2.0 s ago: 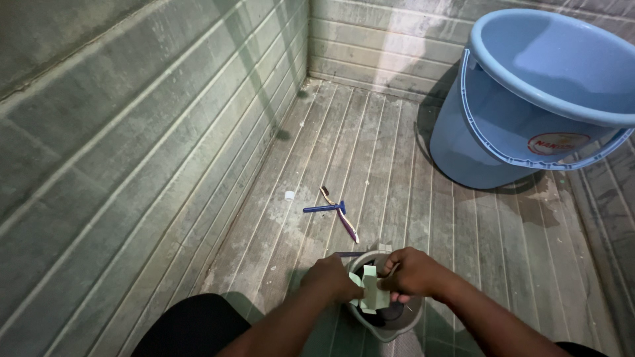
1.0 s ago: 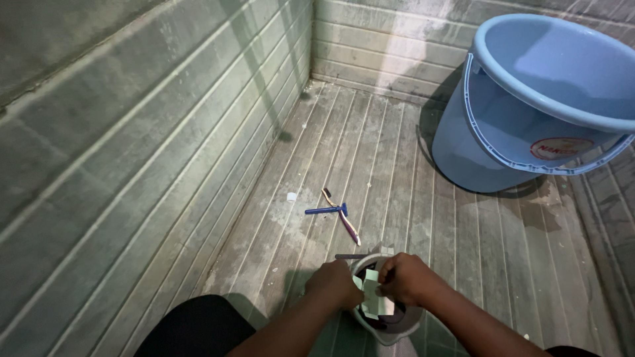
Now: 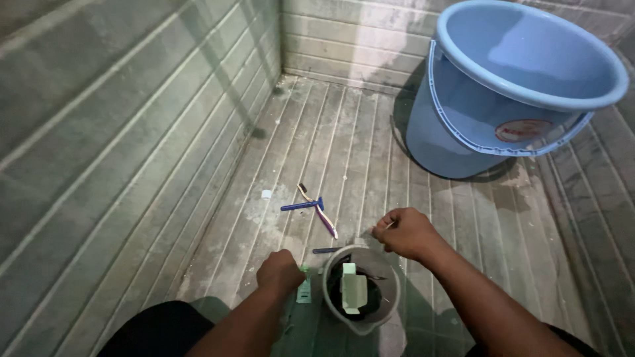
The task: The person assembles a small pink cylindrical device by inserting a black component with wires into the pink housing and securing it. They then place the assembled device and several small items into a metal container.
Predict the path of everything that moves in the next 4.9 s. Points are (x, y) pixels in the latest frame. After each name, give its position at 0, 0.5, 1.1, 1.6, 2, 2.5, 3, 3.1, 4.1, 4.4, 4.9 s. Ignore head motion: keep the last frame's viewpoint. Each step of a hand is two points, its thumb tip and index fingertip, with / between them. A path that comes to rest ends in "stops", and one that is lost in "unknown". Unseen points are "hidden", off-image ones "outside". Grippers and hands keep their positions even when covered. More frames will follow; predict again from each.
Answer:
small open pale green carton: (353, 290) (353, 290) (353, 290) (353, 290) (353, 290) (353, 290) (355, 288) (354, 290) (351, 290) (354, 288) (342, 301)
small green and white tube: (304, 286) (300, 295) (302, 264) (337, 224) (336, 217) (346, 215) (372, 242) (372, 249) (335, 273) stops
left hand: (299, 276)/(292, 268) (308, 286)/(298, 273) (309, 259)/(290, 253) (334, 220)/(329, 227) (336, 228)/(329, 224) (328, 265)/(313, 265) (342, 290)/(317, 278) (340, 290)/(317, 279) (338, 295)/(315, 283) (335, 292)/(313, 284) (317, 305)/(306, 297)
right hand: (372, 231)/(382, 236) (376, 230)/(385, 235) (374, 223)/(379, 226) (349, 232)/(355, 231) (345, 231)/(348, 222) (360, 221)/(357, 214) (381, 244)/(383, 241) (382, 252)/(384, 245) (375, 251)/(385, 247) (369, 264)/(386, 253) (374, 239)/(382, 241)

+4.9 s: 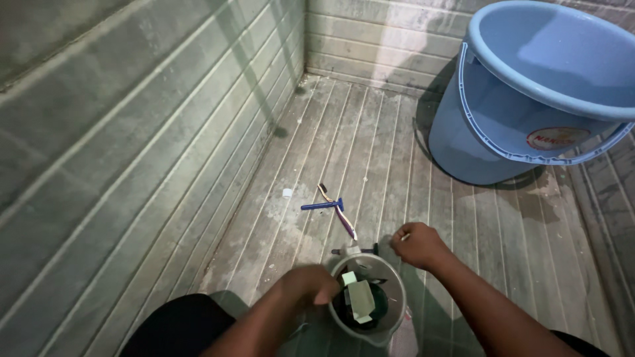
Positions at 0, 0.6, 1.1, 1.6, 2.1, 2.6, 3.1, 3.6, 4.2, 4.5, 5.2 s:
translucent grey plastic mug: (367, 297) (358, 302) (359, 303) (357, 303) (357, 301) (362, 302) (361, 300) (361, 297) (354, 303) stops
dark disposable razor: (357, 251) (357, 251) (357, 251) (357, 251) (357, 251) (357, 251) (357, 251) (357, 251) (357, 251) (339, 252) (334, 235)
left hand: (331, 303)/(320, 295) (333, 266)/(313, 263) (331, 261)/(313, 260) (332, 269)/(318, 265) (340, 262)/(321, 260) (339, 265)/(322, 261) (336, 259)/(318, 259) (330, 282)/(322, 266) (310, 296)/(304, 291) (290, 268)/(285, 261) (305, 252)/(286, 247)
right hand: (391, 242)/(398, 243) (408, 304)/(409, 298) (385, 315)/(388, 299) (396, 262)/(413, 263) (391, 247)/(399, 244) (382, 270)/(381, 259) (383, 280)/(368, 266) (400, 261)/(396, 245) (366, 248)/(360, 237) (357, 250)/(349, 242) (352, 248)/(351, 237)

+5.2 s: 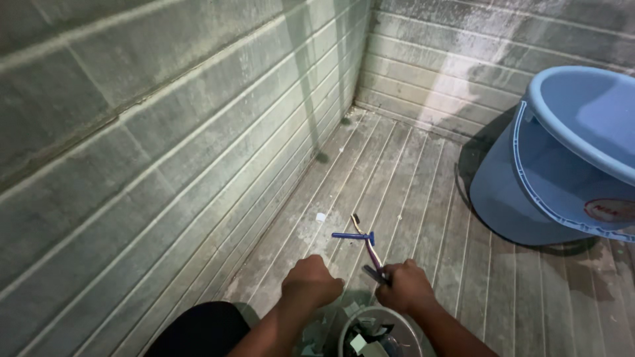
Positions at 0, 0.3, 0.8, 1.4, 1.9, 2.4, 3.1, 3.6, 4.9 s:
dark disposable razor: (377, 276) (379, 269) (411, 252) (403, 315) (404, 326) (406, 327) (390, 322) (391, 322) (385, 319)
left hand: (340, 284)/(320, 275) (342, 283)/(323, 274) (353, 281)/(334, 279) (358, 296)/(342, 290) (361, 294)/(344, 288) (369, 303)/(354, 287) (351, 294)/(355, 290) (364, 305)/(351, 286) (363, 352)/(333, 312)
right hand: (384, 289)/(384, 277) (381, 283)/(388, 275) (412, 257)/(424, 232) (409, 315)/(414, 304) (409, 325)/(413, 313) (408, 336)/(409, 327) (393, 334)/(390, 324) (393, 321)/(396, 315) (392, 326)/(401, 320)

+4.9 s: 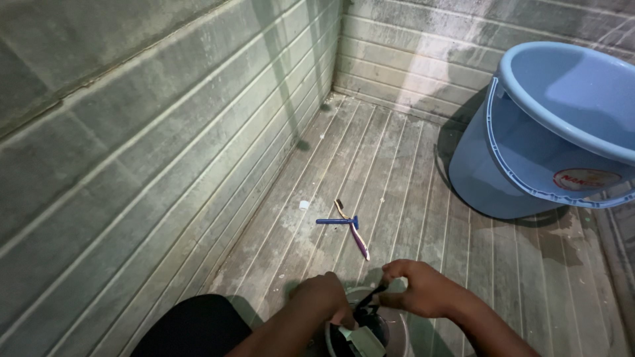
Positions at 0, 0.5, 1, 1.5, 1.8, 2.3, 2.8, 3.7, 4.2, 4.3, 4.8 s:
dark disposable razor: (370, 297) (372, 299) (369, 292) (368, 305) (369, 310) (369, 313) (368, 311) (368, 311) (368, 311) (368, 311) hidden
dark disposable razor: hidden hidden hidden hidden hidden hidden hidden hidden (398, 242) (397, 231) (454, 259)
left hand: (350, 330)/(320, 295) (347, 329)/(322, 287) (357, 318)/(327, 279) (332, 294)/(326, 284) (332, 296)/(325, 285) stops
right hand: (377, 303)/(385, 296) (384, 303)/(393, 292) (381, 278)/(389, 281) (384, 299)/(388, 301) (387, 307)/(393, 303) (395, 318)/(394, 313) (405, 317)/(401, 310) (386, 322)/(386, 309) (402, 256)/(407, 251) (402, 249)/(405, 239) (414, 273)/(413, 257)

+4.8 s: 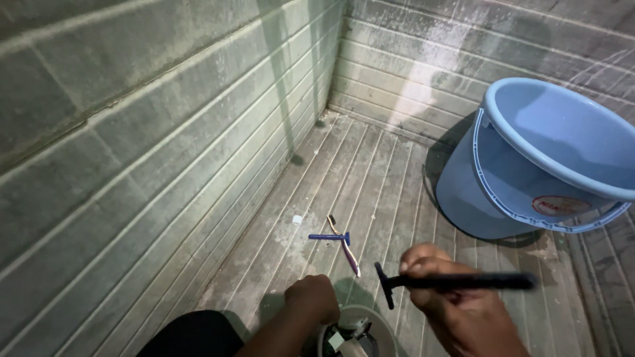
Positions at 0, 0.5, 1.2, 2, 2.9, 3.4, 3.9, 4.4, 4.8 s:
dark disposable razor: (451, 283) (459, 298) (408, 258) (386, 291) (435, 254) (390, 296) (363, 309) (359, 315) (354, 318)
right hand: (413, 294)/(412, 280) (416, 284)/(425, 265) (407, 274)/(401, 263) (389, 298)/(382, 288) (445, 254)/(433, 247) (388, 301)/(389, 299) (359, 312)/(364, 314) stops

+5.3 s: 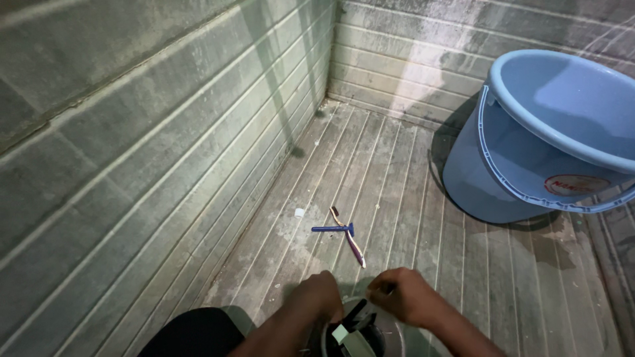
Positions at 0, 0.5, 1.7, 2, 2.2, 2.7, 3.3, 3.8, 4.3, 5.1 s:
translucent grey plastic mug: (362, 330) (362, 314) (360, 317) (361, 317) (360, 318) (360, 315) (360, 321) stops
small white square piece: (300, 212) (300, 212) hidden hidden hidden hidden hidden (355, 255) (374, 277) hidden
thin bent metal wire clip: hidden hidden hidden hidden hidden hidden (321, 227) (326, 253) (310, 250) (305, 246)
left hand: (334, 323)/(324, 299) (334, 301)/(318, 275) (300, 228)/(301, 224) (294, 228)/(298, 220) (301, 232)/(303, 222) (306, 237)/(301, 227) (343, 238)/(326, 223) (353, 257)/(343, 249) (325, 257)/(315, 249) (314, 252)/(306, 245)
right hand: (370, 298)/(370, 291) (399, 272)/(405, 272) (390, 300)/(391, 301) (390, 296)/(390, 300) (389, 308)/(390, 303) (386, 299)/(390, 303) (379, 273)/(385, 260) (360, 267)/(364, 257) (379, 286)/(383, 279) (351, 298)/(364, 300)

